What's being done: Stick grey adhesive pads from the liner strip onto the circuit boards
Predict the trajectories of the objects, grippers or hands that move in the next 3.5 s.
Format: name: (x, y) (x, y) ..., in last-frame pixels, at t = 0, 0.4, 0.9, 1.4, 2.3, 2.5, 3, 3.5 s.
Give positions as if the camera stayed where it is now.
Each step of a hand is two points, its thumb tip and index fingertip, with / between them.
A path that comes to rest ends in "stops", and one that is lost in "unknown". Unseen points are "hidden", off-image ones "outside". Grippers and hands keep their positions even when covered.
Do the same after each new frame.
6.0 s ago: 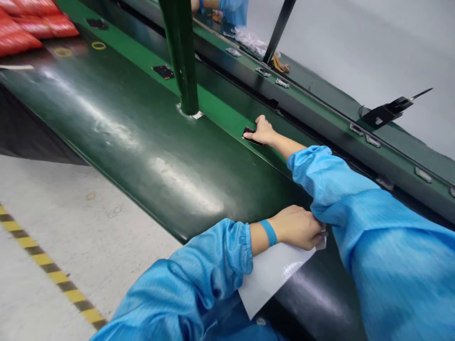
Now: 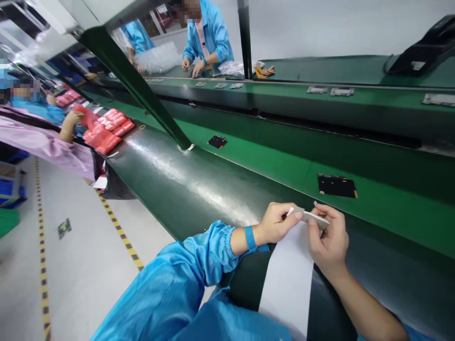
white liner strip with grey pads: (290, 273) (292, 272) (297, 264) (291, 264) (293, 266) (288, 262) (287, 273) (289, 268)
small grey adhesive pad: (315, 203) (315, 202) (315, 198) (335, 188) (317, 194) (314, 191) (337, 194) (343, 193)
left hand: (306, 215)/(294, 224) (305, 213)/(290, 224) (307, 211)/(288, 221) (305, 213)/(289, 222) (308, 215)/(290, 224) (308, 215)/(291, 223) (312, 224)/(297, 229) (315, 220)/(298, 223)
right hand: (309, 219)/(316, 206) (310, 218)/(315, 205) (311, 216)/(316, 202) (319, 208)/(333, 193) (313, 212)/(316, 198) (312, 213)/(317, 196) (323, 208)/(339, 200) (338, 208)/(345, 198)

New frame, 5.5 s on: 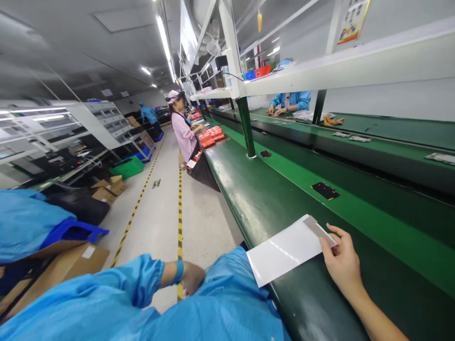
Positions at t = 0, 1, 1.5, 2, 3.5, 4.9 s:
white liner strip with grey pads: (288, 250) (286, 244) (285, 242) (282, 244) (286, 241) (289, 242)

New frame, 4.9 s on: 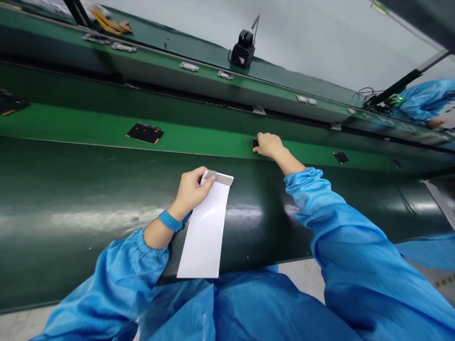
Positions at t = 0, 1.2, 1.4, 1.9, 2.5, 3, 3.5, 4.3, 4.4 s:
white liner strip with grey pads: (206, 225) (204, 233) (203, 233) (203, 235) (202, 240) (199, 245) (200, 244) (198, 247) (200, 249)
small grey adhesive pad: hidden hidden (213, 166) (212, 167) (219, 126) hidden hidden hidden hidden
left hand: (214, 178)/(208, 184) (213, 175)/(205, 188) (214, 176)/(203, 188) (215, 177)/(208, 190) (219, 183)/(208, 195) (218, 186)/(210, 196) (219, 185)/(209, 195) (221, 187)/(212, 197) (224, 190)/(216, 200)
right hand: (252, 150)/(253, 147) (218, 176)/(221, 180) (217, 176)/(216, 171) (216, 177)/(214, 170) (213, 145)/(218, 131) (192, 144)/(194, 130) (203, 145)/(204, 133) (214, 142)/(219, 124) (203, 129)/(206, 121)

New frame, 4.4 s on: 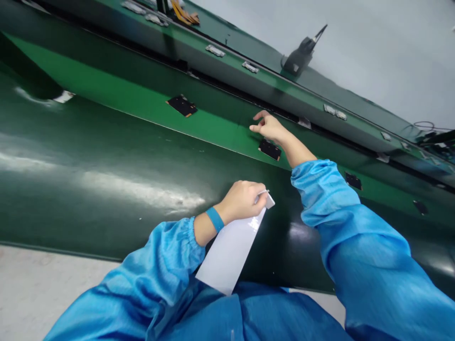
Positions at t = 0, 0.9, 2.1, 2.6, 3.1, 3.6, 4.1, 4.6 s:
white liner strip with grey pads: (232, 246) (230, 258) (228, 238) (234, 230) (242, 231) (240, 241) (245, 235) (248, 229)
left hand: (263, 195)/(255, 203) (269, 207)/(260, 209) (266, 195)/(265, 197) (267, 201)/(260, 200) (255, 180)/(246, 190) (254, 186)/(245, 198) (273, 183)/(258, 191) (261, 179)/(251, 183)
right hand: (249, 129)/(253, 122) (185, 112)/(188, 109) (190, 105)/(208, 112) unknown

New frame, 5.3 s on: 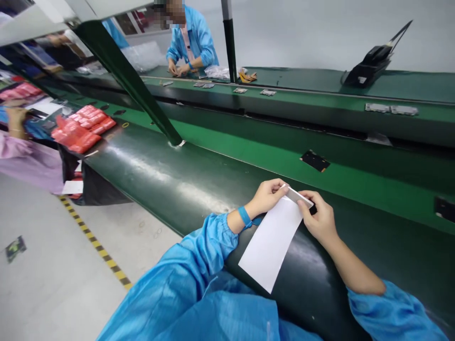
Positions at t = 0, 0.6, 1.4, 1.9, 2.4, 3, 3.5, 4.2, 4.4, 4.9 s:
white liner strip with grey pads: (274, 238) (275, 234) (271, 231) (271, 232) (275, 238) (264, 243) (264, 240) (266, 242) (267, 242) (270, 227)
left hand: (295, 189)/(288, 193) (294, 189)/(290, 193) (297, 193)/(289, 193) (295, 192)/(287, 193) (297, 197)/(291, 195) (300, 213)/(292, 212) (299, 210)/(291, 212) (300, 214)/(290, 215) (300, 214)/(290, 215) (288, 190)/(279, 192)

